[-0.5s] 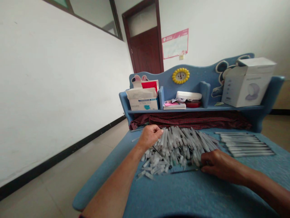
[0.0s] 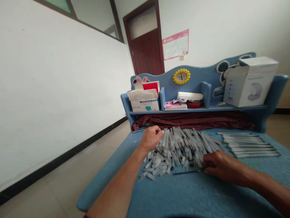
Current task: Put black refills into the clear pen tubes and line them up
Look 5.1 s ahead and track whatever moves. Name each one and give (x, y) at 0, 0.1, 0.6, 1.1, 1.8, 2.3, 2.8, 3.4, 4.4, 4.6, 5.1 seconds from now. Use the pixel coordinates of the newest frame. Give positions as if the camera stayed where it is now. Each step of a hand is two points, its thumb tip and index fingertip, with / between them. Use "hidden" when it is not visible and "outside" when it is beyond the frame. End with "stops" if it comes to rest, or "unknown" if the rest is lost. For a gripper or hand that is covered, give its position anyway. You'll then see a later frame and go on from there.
black pen refill: (187, 173) (187, 173) (187, 173) (187, 173) (187, 173) (187, 173) (187, 173) (185, 171) (229, 122) (227, 123) (221, 126)
clear pen tube: hidden hidden hidden hidden (168, 124) (178, 129) (179, 131) (177, 133) (192, 147) (194, 148) (195, 149)
left hand: (163, 132)/(161, 136) (163, 132)/(161, 136) (167, 140)/(164, 140) (165, 138)/(165, 141) (169, 128)/(168, 128) (177, 137)/(177, 129) (181, 140)/(181, 135) (180, 139)/(177, 137) (194, 157)/(190, 153) (195, 158)/(192, 156) (195, 161)/(193, 158)
right hand: (208, 171)/(210, 173) (208, 171)/(210, 173) (207, 168)/(211, 171) (206, 165)/(209, 168) (199, 161)/(198, 163) (196, 165)/(199, 169) (196, 165)/(198, 169) (195, 172)/(195, 178) (219, 127)/(221, 126) (218, 128)/(220, 126) (212, 134)/(213, 133)

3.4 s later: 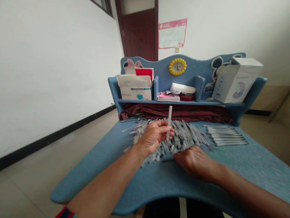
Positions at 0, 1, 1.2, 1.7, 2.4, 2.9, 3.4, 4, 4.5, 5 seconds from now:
black pen refill: (173, 159) (219, 114) (217, 114) (211, 118) hidden hidden hidden hidden hidden hidden
clear pen tube: (169, 123) (183, 136) (184, 137) (185, 139) (182, 134) (185, 138) (189, 139) (188, 141) stops
small pen end plug: hidden hidden hidden hidden (189, 151) (199, 133) (201, 132) (198, 134) (199, 135) (197, 136)
left hand: (172, 129)/(169, 126) (183, 146)/(180, 142) (185, 147)/(182, 144) (184, 149)/(182, 146) (184, 143)/(180, 139) (184, 148)/(182, 144) (185, 151)/(183, 148) (183, 152)/(182, 150) stops
right hand: (182, 160)/(182, 165) (210, 118)/(211, 117) (209, 119)/(210, 118) (202, 124)/(203, 123) (194, 157)/(191, 156) (199, 136)/(201, 133) (202, 135)/(202, 133) (199, 137)/(199, 134) (199, 136)/(199, 134) (198, 138)/(199, 136)

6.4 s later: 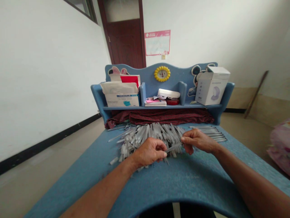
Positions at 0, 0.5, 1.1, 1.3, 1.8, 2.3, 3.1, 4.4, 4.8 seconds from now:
clear pen tube: (172, 148) (171, 147) (172, 146) (171, 147) (171, 147) (171, 146) (170, 144) (158, 132) (158, 133)
left hand: (168, 157)/(167, 155) (168, 155)/(167, 154) (168, 155)/(166, 153) (167, 155)/(167, 153) (167, 155)/(167, 153) (168, 154)/(167, 153) (162, 148)/(163, 151) (163, 137)/(160, 139) (162, 136)/(159, 139)
right hand: (180, 140)/(187, 150) (180, 137)/(186, 148) (180, 132)/(184, 144) (179, 137)/(184, 144) (179, 134)/(186, 146) (180, 131)/(185, 144) (176, 137)/(185, 147) (174, 162)/(171, 165) (169, 164)/(170, 167)

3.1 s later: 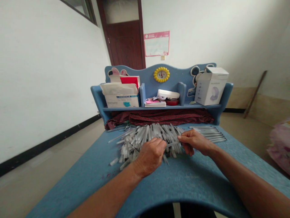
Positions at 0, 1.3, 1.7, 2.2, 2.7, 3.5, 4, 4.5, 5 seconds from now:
clear pen tube: (170, 145) (154, 134) (154, 135) (154, 135) (153, 136) (152, 138) (153, 139) (157, 135) (175, 160)
clear pen cap: hidden (163, 159) (164, 160) (166, 155) (167, 148) (168, 145) (168, 145) (167, 147) (166, 141)
left hand: (162, 149)/(163, 151) (163, 137)/(160, 140) (162, 137)/(159, 140) (163, 137)/(161, 139) (164, 139)/(162, 139) (164, 140)/(160, 140) (164, 141)/(161, 142) (161, 135)/(158, 138) (172, 158)/(169, 161)
right hand: (176, 138)/(185, 147) (174, 162)/(171, 166) (169, 164)/(171, 167) (167, 160)/(168, 158) (167, 152)/(168, 152) (168, 148)/(169, 150) (169, 148)/(170, 150) (172, 141)/(169, 146) (169, 151)/(163, 149)

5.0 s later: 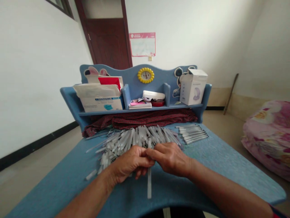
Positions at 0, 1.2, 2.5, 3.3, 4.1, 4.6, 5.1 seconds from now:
clear pen tube: (150, 173) (196, 142) (185, 142) stops
clear pen tube: hidden hidden (152, 151) (153, 147) (147, 144) stops
left hand: (156, 165)/(153, 168) (155, 152)/(149, 161) (148, 149)/(143, 157) (153, 153)/(155, 152) (147, 150)/(147, 148) (147, 150)/(147, 149) (148, 151)/(149, 150)
right hand: (153, 157)/(147, 155) (208, 140)/(205, 142) (159, 156)/(158, 160) (157, 145)/(156, 142) (163, 161)/(161, 162) (164, 161)/(164, 162) (164, 159)/(164, 165)

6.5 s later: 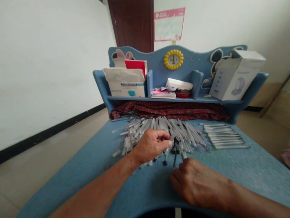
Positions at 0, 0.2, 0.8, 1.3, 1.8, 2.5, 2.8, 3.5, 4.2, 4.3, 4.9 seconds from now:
clear pen tube: (173, 137) (173, 138) (172, 138) (170, 135) (172, 134) (172, 136) (172, 137) (169, 131) (171, 135) (172, 135) (176, 137)
black pen refill: (175, 159) (175, 157) (173, 153) (182, 138) (191, 122) (189, 123) (187, 124) hidden hidden hidden hidden
small black pen end plug: hidden hidden hidden hidden hidden hidden hidden (168, 155) (173, 146) (180, 139) (184, 129)
left hand: (172, 144)/(172, 144) (172, 144)/(172, 145) (171, 144)/(170, 143) (169, 141)/(169, 140) (169, 142)/(168, 141) (169, 145)/(170, 146) (170, 145)/(170, 145) (169, 138)/(168, 137) (170, 142)/(170, 140) (170, 143)/(170, 142) (173, 147)/(172, 147)
right hand: (176, 184)/(181, 190) (175, 182)/(179, 188) (172, 179)/(174, 185) (170, 165)/(172, 172) (207, 112)/(209, 113) (204, 115)/(206, 115) (202, 116)/(205, 116) (169, 156)/(173, 161) (174, 153)/(176, 152) (179, 138)/(180, 138) (186, 129)/(185, 130)

